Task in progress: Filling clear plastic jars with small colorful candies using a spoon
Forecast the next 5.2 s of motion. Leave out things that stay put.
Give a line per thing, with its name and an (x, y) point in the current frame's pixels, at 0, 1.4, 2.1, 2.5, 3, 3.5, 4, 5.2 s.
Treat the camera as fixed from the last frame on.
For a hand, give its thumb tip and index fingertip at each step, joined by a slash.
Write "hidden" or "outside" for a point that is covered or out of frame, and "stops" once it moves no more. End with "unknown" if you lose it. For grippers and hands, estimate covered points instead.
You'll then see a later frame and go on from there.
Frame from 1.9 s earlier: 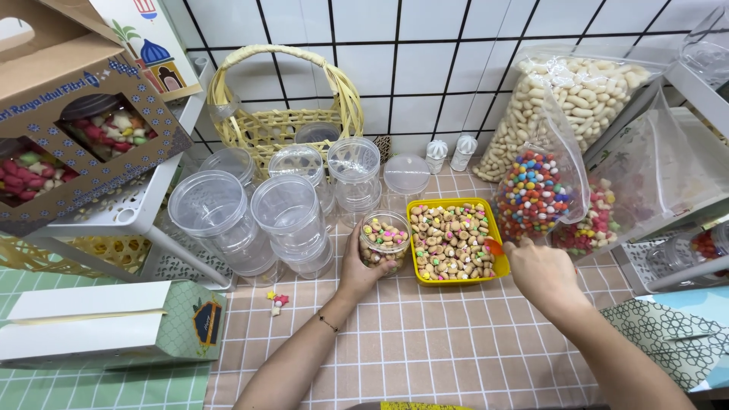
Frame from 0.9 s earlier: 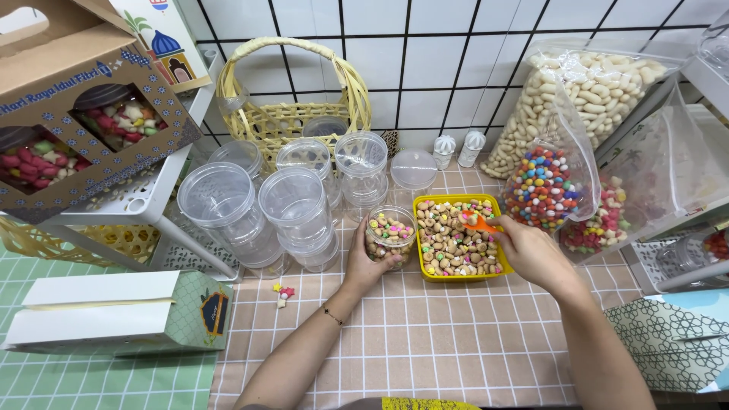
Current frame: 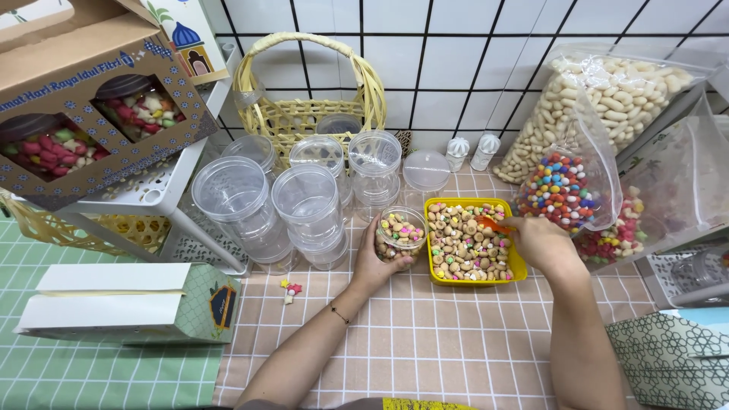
orange plastic spoon: (499, 227) (445, 215) (474, 223) (477, 234) (477, 245) (477, 245) (482, 234) (492, 235)
right hand: (515, 233)/(502, 226) (471, 241)/(444, 212) (507, 238)/(478, 229) (505, 237)/(478, 233) (495, 249)/(474, 243) (490, 248)/(475, 245) (498, 238)/(484, 232) (507, 240)/(493, 232)

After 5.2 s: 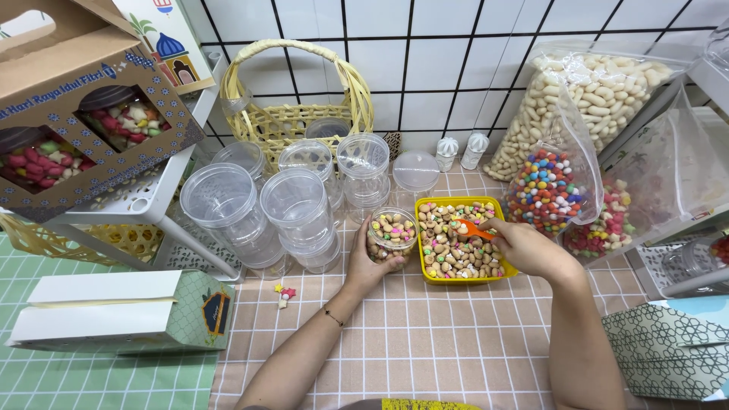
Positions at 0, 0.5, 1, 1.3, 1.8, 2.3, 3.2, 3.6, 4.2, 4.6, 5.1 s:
orange plastic spoon: (482, 233) (444, 215) (477, 231) (471, 240) (468, 242) (467, 226) (483, 238) (469, 246) (450, 218) (471, 225) (482, 247)
right hand: (497, 239)/(483, 231) (473, 233)/(446, 211) (502, 240)/(475, 228) (484, 249)/(471, 237) (480, 249)/(471, 239) (474, 234)/(463, 221) (499, 242)/(484, 233) (476, 249)/(463, 240) (460, 230)/(446, 211) (494, 239)/(472, 222) (494, 249)/(483, 244)

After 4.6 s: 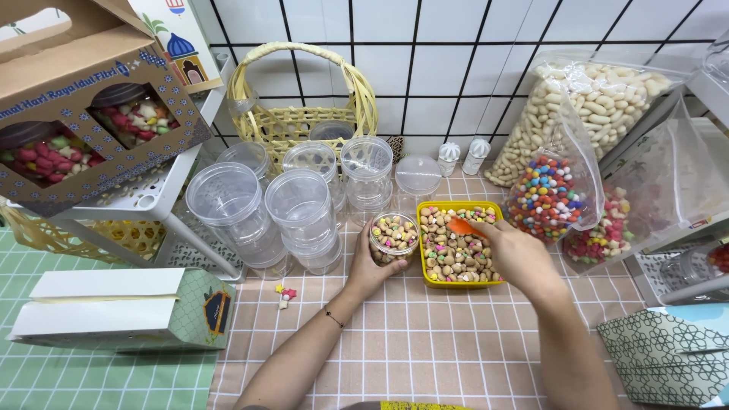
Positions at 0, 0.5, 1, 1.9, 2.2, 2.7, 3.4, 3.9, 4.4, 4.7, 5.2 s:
orange plastic spoon: (472, 230) (482, 251) (463, 248) (465, 250) (462, 244) (495, 224) (487, 240) (473, 243) (469, 238) (447, 227) (453, 231)
right hand: (494, 244)/(472, 227) (493, 254)/(482, 249) (472, 251)/(462, 247) (475, 254)/(463, 249) (476, 248)/(460, 241) (522, 236)/(498, 222) (508, 246)/(485, 236) (487, 247)/(472, 239) (481, 244)/(467, 232) (463, 242)/(444, 219) (486, 239)/(456, 229)

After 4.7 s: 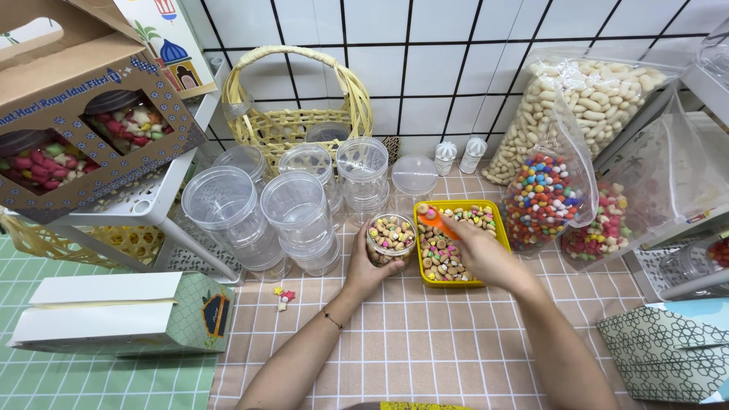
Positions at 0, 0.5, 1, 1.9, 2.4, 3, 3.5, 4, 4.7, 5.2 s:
orange plastic spoon: (443, 227) (449, 230) (458, 257) (478, 247) (459, 263) (472, 231) (465, 250) (495, 249) (470, 251) (467, 252)
right hand: (459, 241)/(440, 218) (482, 237)/(453, 228) (479, 253)/(459, 256) (498, 244)/(480, 246) (473, 261)/(456, 260) (500, 248)/(484, 239) (474, 257)/(468, 246) (507, 256)/(503, 251) (475, 257)/(475, 257) (476, 258)/(475, 258)

